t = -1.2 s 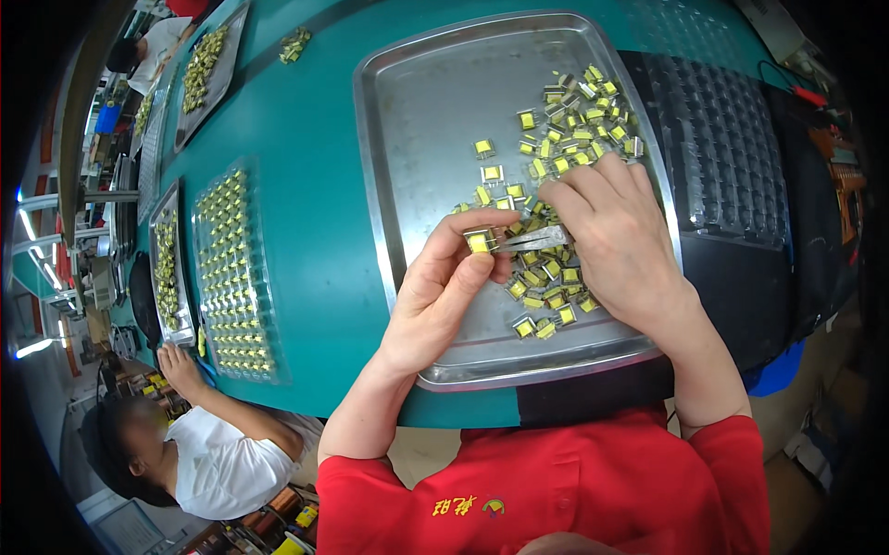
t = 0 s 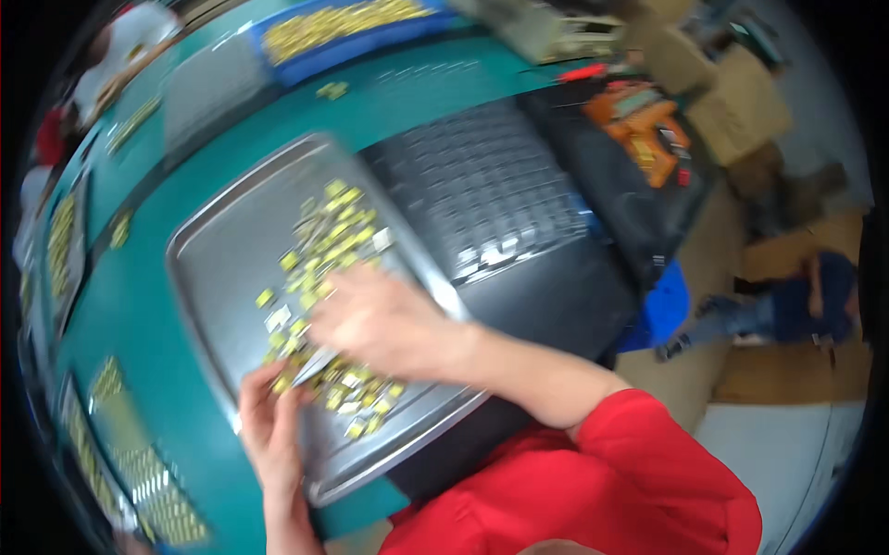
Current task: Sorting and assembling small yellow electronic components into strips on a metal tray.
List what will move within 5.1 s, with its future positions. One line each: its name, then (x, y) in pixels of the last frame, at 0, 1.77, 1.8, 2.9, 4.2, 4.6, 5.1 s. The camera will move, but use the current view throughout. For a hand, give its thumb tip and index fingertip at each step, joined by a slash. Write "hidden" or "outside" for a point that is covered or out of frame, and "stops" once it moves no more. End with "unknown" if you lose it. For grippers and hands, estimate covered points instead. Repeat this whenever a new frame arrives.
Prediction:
metal needle-nose pliers: (318, 361) (344, 332) (345, 330) (339, 323) (337, 346) stops
small yellow transformer: (282, 384) (301, 377) (302, 375) (288, 376) stops
left hand: (291, 390)/(279, 364) (310, 384)/(309, 353) (309, 384)/(307, 352) (299, 379)/(274, 353) (300, 381)/(280, 341) (303, 383)/(282, 351) (305, 381)/(285, 353)
right hand: (339, 338)/(333, 330) (357, 304)/(332, 296) (357, 302)/(332, 294) (366, 295)/(332, 287) (357, 314)/(326, 305) stops

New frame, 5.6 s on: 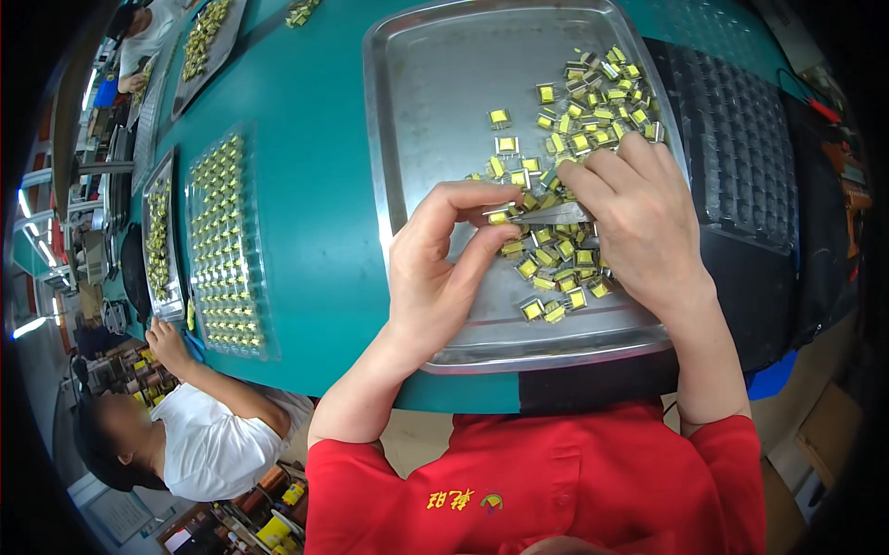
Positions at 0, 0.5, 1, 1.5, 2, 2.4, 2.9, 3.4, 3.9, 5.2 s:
metal needle-nose pliers: (561, 214) (586, 193) (589, 191) (589, 194) (582, 195) (577, 205) (572, 186) (591, 197) (591, 193) (611, 156)
small yellow transformer: (499, 216) (488, 211) (463, 198) (457, 195) (470, 199) (472, 207) (332, 122) (332, 24) hidden (302, 20)
small yellow transformer: hidden hidden hidden hidden hidden hidden (472, 188) (472, 188) (472, 188) (459, 201)
left hand: (501, 229)/(502, 189) (504, 224)/(497, 173) (436, 172)/(498, 168) (428, 169)/(492, 167) (432, 179)/(508, 175) (444, 192)/(504, 178) (344, 132)/(336, 108) (337, 32)/(326, 28) (322, 15)/(302, 9) (477, 217)/(466, 185)
right hand: (597, 197)/(575, 172) (624, 177)/(593, 157) (627, 177)/(589, 150) (629, 181)/(588, 152) (616, 175)/(588, 149) (622, 187)/(590, 156) (610, 175)/(582, 150) (621, 187)/(596, 152) (620, 185)/(596, 150) (631, 154)/(608, 128)

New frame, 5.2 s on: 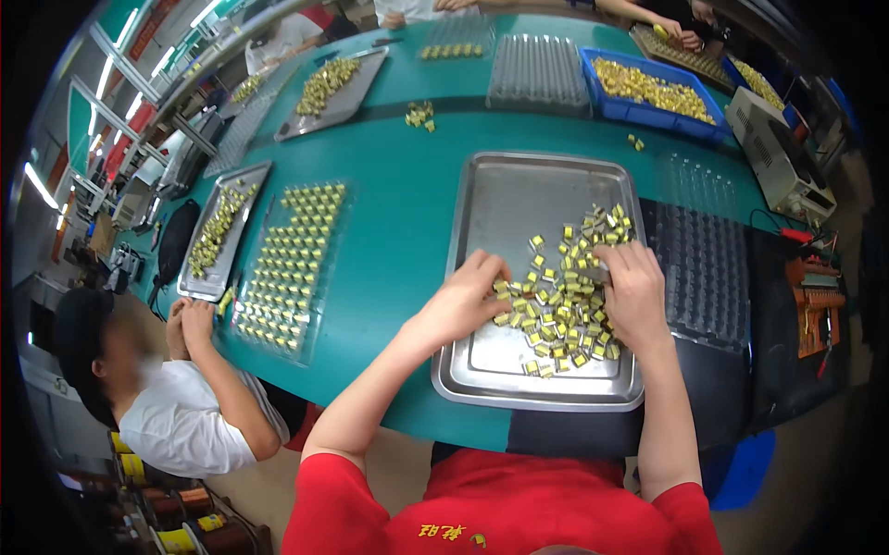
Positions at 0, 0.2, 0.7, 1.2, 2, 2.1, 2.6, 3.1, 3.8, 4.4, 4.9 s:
metal needle-nose pliers: (600, 275) (593, 276) (592, 291) (595, 296) (609, 291) (606, 292) (593, 315) (589, 319) (586, 318) (579, 313) (561, 311)
small yellow transformer: (500, 286) (501, 287) (504, 284) (522, 292) (527, 294) stops
left hand: (505, 304)/(504, 280) (510, 306)/(506, 287) (515, 303)/(514, 280) (531, 309)/(539, 286) (548, 314)/(545, 281) (545, 311)/(546, 282) (540, 324)/(538, 295) (542, 332)/(544, 308) (538, 317)/(541, 298) (542, 326)/(532, 287) (535, 320)/(530, 293)
right hand: (613, 275)/(600, 256) (613, 278)/(599, 255) (615, 286)/(595, 263) (617, 290)/(594, 267) (616, 296)/(594, 272) (616, 294)/(592, 271) (609, 310)/(587, 285) (607, 314)/(581, 287) (602, 308)/(580, 285) (605, 308)/(583, 285) (585, 305)/(576, 285)

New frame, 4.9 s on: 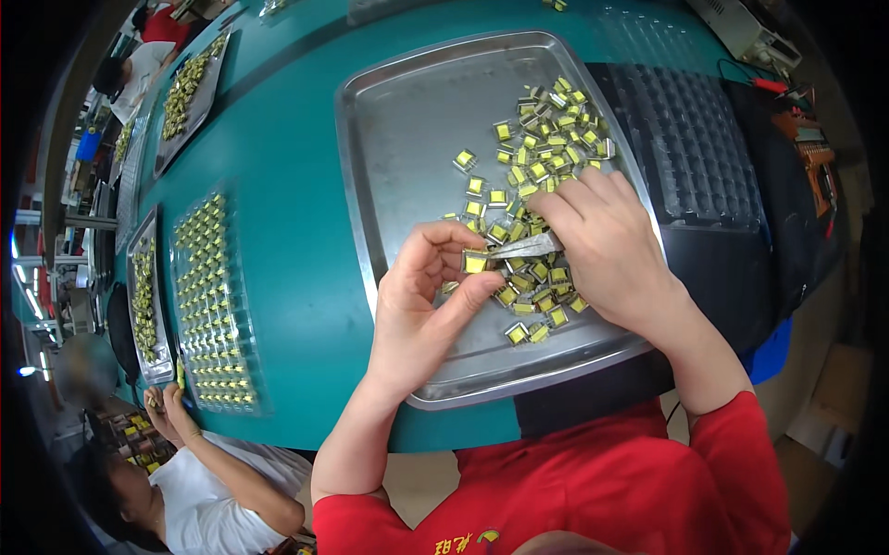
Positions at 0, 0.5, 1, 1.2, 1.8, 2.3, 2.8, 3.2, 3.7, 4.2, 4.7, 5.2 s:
metal needle-nose pliers: (532, 246) (537, 238) (543, 243) (544, 243) (544, 242) (550, 236) (543, 246) (542, 247) (539, 246) (561, 220) (547, 232) (540, 247)
left hand: (499, 277)/(479, 239) (482, 263)/(499, 226) (491, 269)/(510, 237) (492, 272)/(509, 237) (491, 270)/(504, 238) (488, 267)/(501, 229) (488, 269)/(498, 231) (488, 269)/(503, 233) (484, 262)/(499, 231) (495, 277)/(481, 233) (498, 280)/(488, 239) (485, 273)/(491, 226)
right hand: (563, 228)/(542, 203) (572, 219)/(547, 194) (569, 221)/(548, 197) (568, 222)/(546, 198) (572, 217)/(547, 193) (573, 212)/(548, 187) (569, 220)/(544, 196) (572, 219)/(546, 196) (573, 219)/(548, 199) (591, 197)/(560, 178) (578, 207)/(553, 188) (571, 218)/(547, 194)

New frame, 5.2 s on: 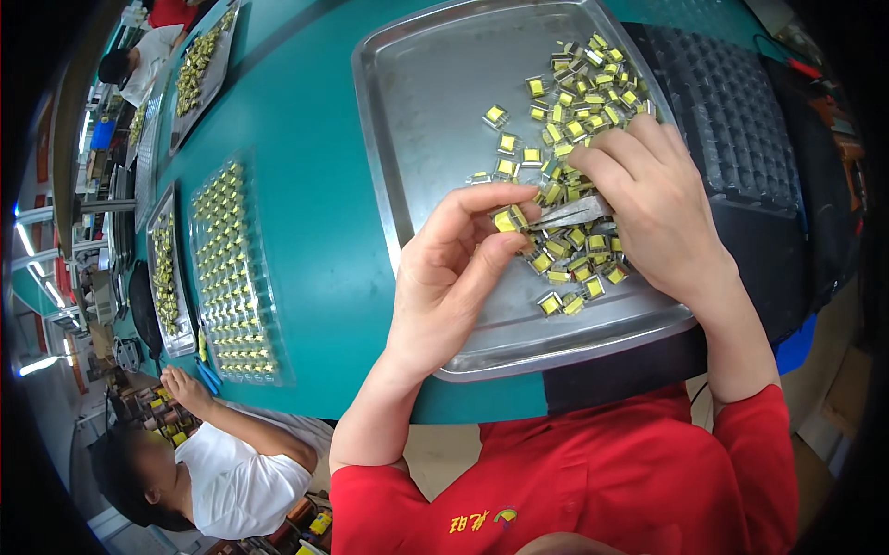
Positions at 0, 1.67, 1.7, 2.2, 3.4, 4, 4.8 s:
metal needle-nose pliers: (576, 212) (588, 193) (587, 194) (577, 210) (567, 219) (569, 219) (574, 208)
small yellow transformer: (508, 221) (484, 199) (484, 200) (496, 232) (516, 229) stops
left hand: (518, 238)/(525, 187) (440, 186)/(499, 165) (439, 186)/(500, 166) (465, 198)/(506, 205) (506, 215)/(536, 211) (501, 221)/(534, 213) (497, 215)/(537, 218)
right hand: (610, 183)/(585, 156) (624, 171)/(596, 149) (623, 171)/(596, 150) (612, 183)/(589, 160) (595, 193)/(580, 167) (593, 197)/(578, 171) (613, 187)/(582, 159)

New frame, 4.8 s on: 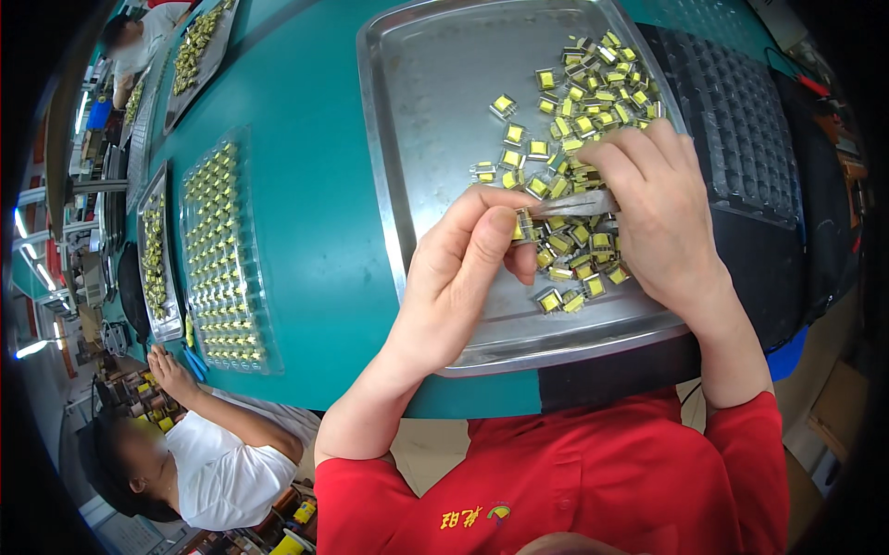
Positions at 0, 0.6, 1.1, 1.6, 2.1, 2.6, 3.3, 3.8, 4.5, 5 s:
metal needle-nose pliers: (579, 204) (580, 211) (581, 213) (582, 213) (583, 210) (582, 215) (582, 219) (600, 183) (600, 187) (587, 211)
small yellow transformer: (522, 225) (526, 226) (527, 226) (528, 225) (527, 220) (529, 222) (525, 229) (518, 216) (510, 209) (526, 218)
left hand: (504, 206)/(543, 211) (506, 202)/(549, 207) (505, 206)/(551, 210) (506, 207)/(552, 210) (505, 200)/(550, 205) (507, 204)/(550, 206) (502, 204)/(553, 212) (488, 199)/(540, 188) (480, 199)/(523, 179) (501, 212)/(537, 188)
right hand: (620, 184)/(591, 154) (619, 185)/(586, 157) (620, 187)/(587, 155) (610, 190)/(583, 165) (618, 183)/(590, 163) (618, 187)/(588, 166) (599, 190)/(585, 160) (647, 170)/(608, 140) (644, 170)/(607, 142) (629, 182)/(594, 157)

